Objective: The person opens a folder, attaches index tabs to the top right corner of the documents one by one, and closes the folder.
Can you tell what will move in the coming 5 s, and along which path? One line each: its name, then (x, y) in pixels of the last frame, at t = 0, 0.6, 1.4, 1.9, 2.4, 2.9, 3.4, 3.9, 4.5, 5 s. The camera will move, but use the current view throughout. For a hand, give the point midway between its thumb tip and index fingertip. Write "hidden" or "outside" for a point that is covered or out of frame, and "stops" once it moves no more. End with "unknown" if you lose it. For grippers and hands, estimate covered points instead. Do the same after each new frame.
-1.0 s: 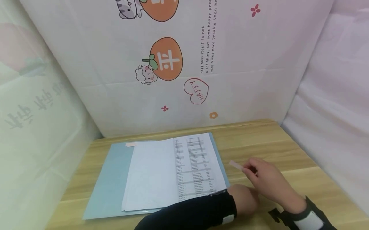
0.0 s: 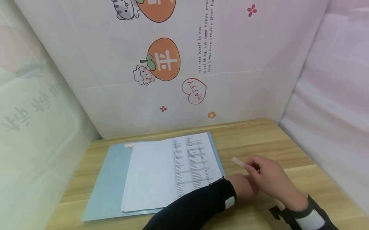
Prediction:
printed table page: (197, 165) (197, 165) (196, 176) stops
pink index tab: (239, 162) (237, 161) (228, 159) (216, 143) (205, 136) (204, 137) (205, 137) (205, 139) hidden hidden
left hand: (258, 195) (204, 160) (198, 169) (202, 160) (204, 157) (205, 154) (206, 152) (206, 152) (204, 157) (203, 157)
right hand: (249, 168) (247, 167) (238, 163) (222, 144) (211, 137) (210, 138) (210, 138) (212, 134) (206, 144) (209, 144)

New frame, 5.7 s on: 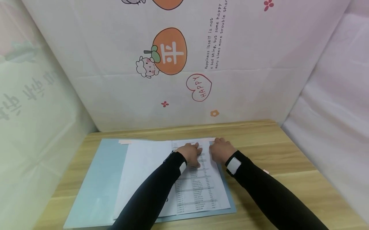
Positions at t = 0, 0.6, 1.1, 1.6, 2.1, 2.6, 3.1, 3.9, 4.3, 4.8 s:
printed table page: (199, 176) (199, 176) (199, 176) (199, 176) (197, 171) (197, 173) (195, 171) (184, 169) (160, 170) (149, 177)
pink index tab: (210, 139) (211, 138) (211, 138) (211, 138) (211, 138) (211, 138) (211, 138) (177, 122) (144, 131) (130, 143)
left hand: (205, 157) (205, 157) (204, 187) (205, 202) (203, 195) (206, 199) (215, 183) (183, 178) (151, 182) (131, 190)
right hand: (216, 153) (218, 193) (217, 195) (224, 183) (226, 188) (221, 194) (218, 194) (215, 195) stops

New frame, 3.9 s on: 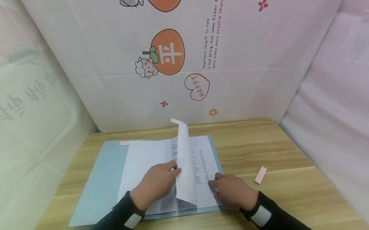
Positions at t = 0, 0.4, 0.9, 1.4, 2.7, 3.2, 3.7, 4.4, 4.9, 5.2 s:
printed table page: (184, 167) (161, 168) (150, 175) (151, 176) (148, 176) stops
pink index tab: (176, 121) (144, 130) (130, 143) (126, 143) stops
left hand: (182, 175) (152, 180) (133, 188) (135, 197) (184, 219) (183, 219) (181, 221) (183, 220) (176, 226) (180, 221)
right hand: (215, 191) (214, 191) (215, 191) (214, 191) (175, 197) (169, 169) (168, 154) (173, 169) (168, 196) (172, 203)

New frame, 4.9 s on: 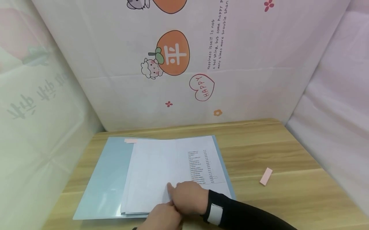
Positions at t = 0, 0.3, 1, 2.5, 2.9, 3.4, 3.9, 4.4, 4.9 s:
light blue folder with documents: (159, 174) (159, 174) (165, 169) stops
printed table page: (153, 174) (153, 174) (157, 168) stops
pink index tab pad: (266, 176) (266, 176) (266, 176) (224, 177) (199, 184) (196, 185) (196, 189) (197, 191) (194, 190)
left hand: (180, 225) (184, 220) (186, 213) (194, 206) (204, 184) (201, 185) (201, 187) (202, 188) (197, 184)
right hand: (172, 195) (176, 202) (236, 181) (230, 181) (205, 189) (200, 190) (203, 189) (205, 191) (208, 187)

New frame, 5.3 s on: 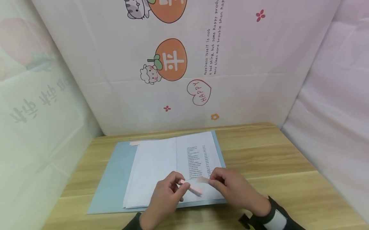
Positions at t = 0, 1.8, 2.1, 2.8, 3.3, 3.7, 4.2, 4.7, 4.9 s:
pink index tab pad: (192, 189) hidden (258, 182) (257, 177) (253, 181) stops
pink index tab: (204, 180) (244, 163) (246, 161) (244, 160) (244, 160) (241, 161) (236, 161) (229, 158) (227, 155)
right hand: (213, 183) (254, 168) (255, 165) (254, 165) (253, 164) (250, 165) (245, 165) (237, 162) (235, 159)

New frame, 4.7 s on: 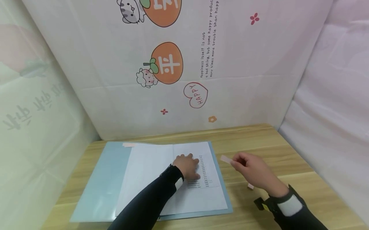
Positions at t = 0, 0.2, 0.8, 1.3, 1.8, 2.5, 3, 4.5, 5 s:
pink index tab: (227, 160) (225, 157) (217, 150) (211, 143) (202, 141) (204, 142) stops
left hand: (202, 170) (202, 168) (206, 165) (205, 163) (203, 159) (203, 154) (204, 153) (206, 152) (208, 153)
right hand: (235, 164) (233, 161) (225, 152) (218, 144) (209, 141) (212, 143) (211, 142) (212, 143) (214, 139)

